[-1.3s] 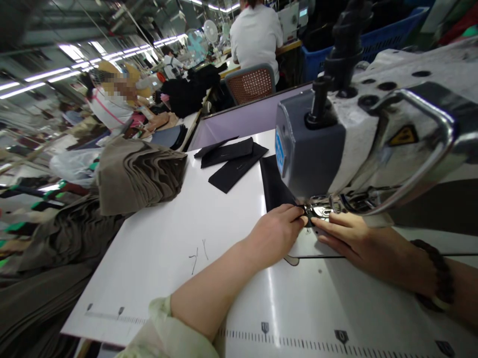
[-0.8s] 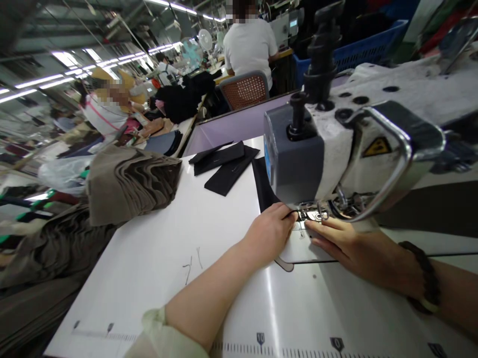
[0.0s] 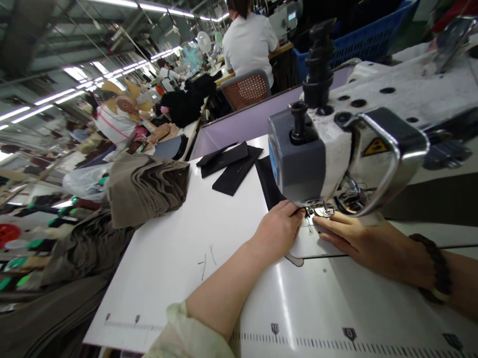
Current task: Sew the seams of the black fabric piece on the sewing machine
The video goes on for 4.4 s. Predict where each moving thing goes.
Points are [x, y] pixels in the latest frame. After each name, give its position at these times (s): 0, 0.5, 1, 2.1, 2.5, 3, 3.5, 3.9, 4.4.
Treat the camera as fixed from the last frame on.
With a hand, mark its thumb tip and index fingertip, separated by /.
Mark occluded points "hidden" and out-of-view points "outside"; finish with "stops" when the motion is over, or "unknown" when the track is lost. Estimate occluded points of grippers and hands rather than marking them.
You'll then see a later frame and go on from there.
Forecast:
black fabric piece: [271, 189] [267, 188] [268, 245] [260, 208] [259, 207] [253, 207] [291, 232] [289, 212] [286, 206]
left hand: [304, 219]/[303, 220] [300, 219]/[301, 219] [327, 266]/[319, 264] [303, 221]/[305, 219] [304, 225]/[307, 215] [235, 207]/[231, 168] [319, 282]/[315, 253] [317, 247]/[311, 227] [311, 239]/[308, 219]
right hand: [325, 231]/[313, 224] [326, 230]/[315, 223] [332, 261]/[337, 263] [321, 238]/[311, 222] [321, 238]/[312, 222] [325, 237]/[316, 225] [329, 250]/[322, 242] [328, 247]/[318, 241] [325, 239]/[314, 233]

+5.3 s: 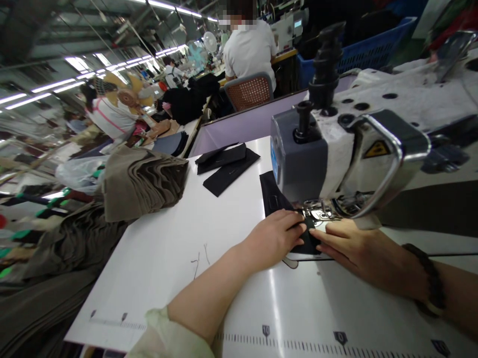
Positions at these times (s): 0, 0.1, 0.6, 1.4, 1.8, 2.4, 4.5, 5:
black fabric piece: [284, 207] [284, 211] [275, 199] [270, 190] [258, 225] [259, 240] [253, 208] [234, 182]
left hand: [308, 243]/[306, 231] [312, 251]/[309, 244] [305, 235]/[306, 227] [301, 225]/[302, 219] [306, 235]/[297, 229] [321, 251]/[306, 236] [291, 225]/[291, 221] [267, 210]/[269, 196]
right hand: [322, 241]/[312, 237] [323, 251]/[318, 250] [319, 236]/[312, 230] [320, 232]/[312, 227] [320, 234]/[311, 223] unknown

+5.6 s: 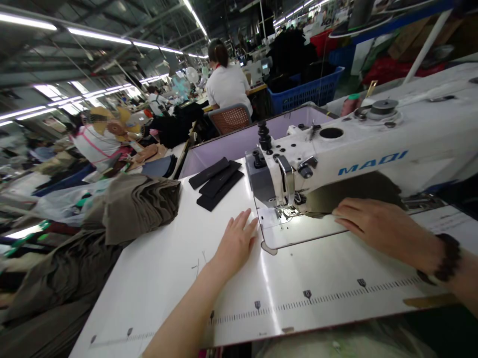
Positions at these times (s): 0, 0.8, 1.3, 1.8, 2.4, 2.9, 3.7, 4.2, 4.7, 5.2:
black and olive two-sided fabric piece: [351, 190] [351, 190] [356, 192] [359, 189] [353, 191] [355, 188] [352, 191] [353, 191] [360, 200] [341, 269]
left hand: [250, 235]/[257, 220] [258, 248]/[269, 234] [322, 224]/[313, 197] [316, 202]/[309, 189] [329, 212]/[313, 186] [325, 210]/[316, 186] [307, 258]/[310, 233] [305, 267]/[307, 242] [310, 270]/[312, 241] [324, 323]/[322, 289]
right hand: [338, 216]/[338, 219] [326, 207]/[318, 200] [321, 211]/[314, 189] [391, 193]/[391, 184] [384, 200]/[358, 186] [386, 190]/[370, 178] [342, 203]/[344, 209] [336, 203]/[334, 209] [366, 229]/[357, 230] [358, 298]/[341, 292]

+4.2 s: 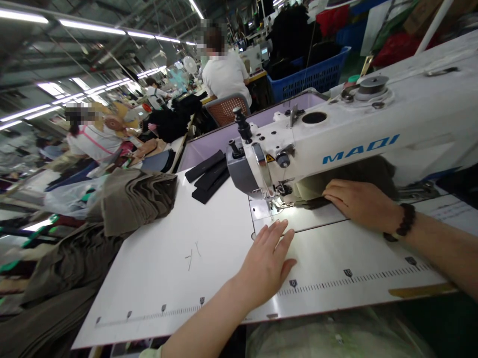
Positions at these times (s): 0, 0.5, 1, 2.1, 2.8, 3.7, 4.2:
black and olive two-sided fabric piece: [344, 182] [348, 190] [324, 259] [263, 239] [258, 241] stops
left hand: [291, 259]/[294, 234] [294, 261]/[297, 233] [304, 312]/[306, 280] [228, 256]/[231, 257] [228, 252]/[235, 239] stops
right hand: [327, 195]/[325, 200] [353, 221]/[345, 222] [339, 290]/[325, 284] [292, 241]/[293, 219] [293, 242]/[291, 241] [293, 243]/[290, 237] [293, 243]/[290, 235]

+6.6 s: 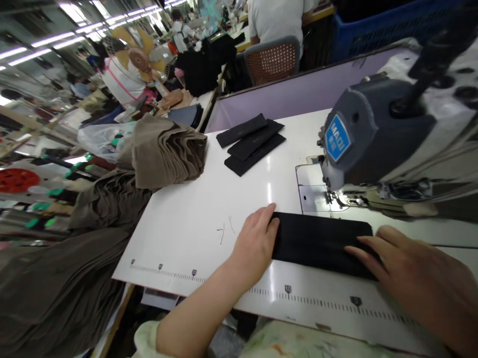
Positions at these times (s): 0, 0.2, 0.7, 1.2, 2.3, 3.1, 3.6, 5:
black and olive two-sided fabric piece: [317, 243] [315, 241] [309, 238] [312, 240] [310, 239] [308, 222] [318, 205] [311, 191]
left hand: [274, 231]/[279, 227] [286, 234]/[296, 225] [315, 241]/[306, 222] [317, 253]/[306, 220] [314, 256]/[305, 218] [294, 221]/[306, 215] [321, 223]/[320, 199] [327, 214]/[325, 197]
right hand: [354, 248]/[361, 251] [355, 241]/[349, 239] [311, 255]/[310, 228] [312, 264]/[310, 227] [312, 260]/[310, 227] [354, 251]/[335, 239] [354, 233]/[339, 224] [347, 220]/[336, 208]

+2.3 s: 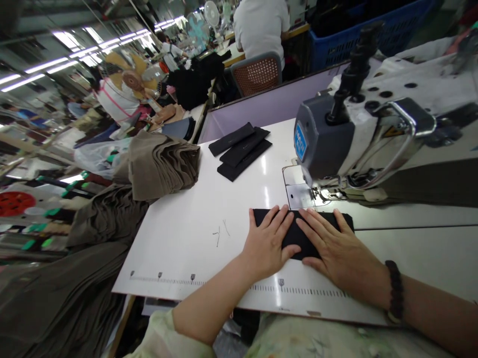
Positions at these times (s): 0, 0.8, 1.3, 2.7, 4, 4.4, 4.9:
black and olive two-sided fabric piece: [299, 234] [295, 217] [303, 201] [297, 189] [291, 182] [286, 176] [282, 172]
left hand: [302, 249]/[293, 215] [283, 218]/[294, 212] [307, 218]/[306, 196] [312, 209]/[310, 194] [314, 207]/[314, 205] [311, 200]/[312, 198] [309, 197]/[309, 196]
right hand: [301, 253]/[298, 222] [335, 239]/[319, 231] [334, 224]/[322, 217] [330, 213]/[320, 203] [329, 216]/[320, 209] [327, 211]/[318, 204] [327, 209]/[318, 205]

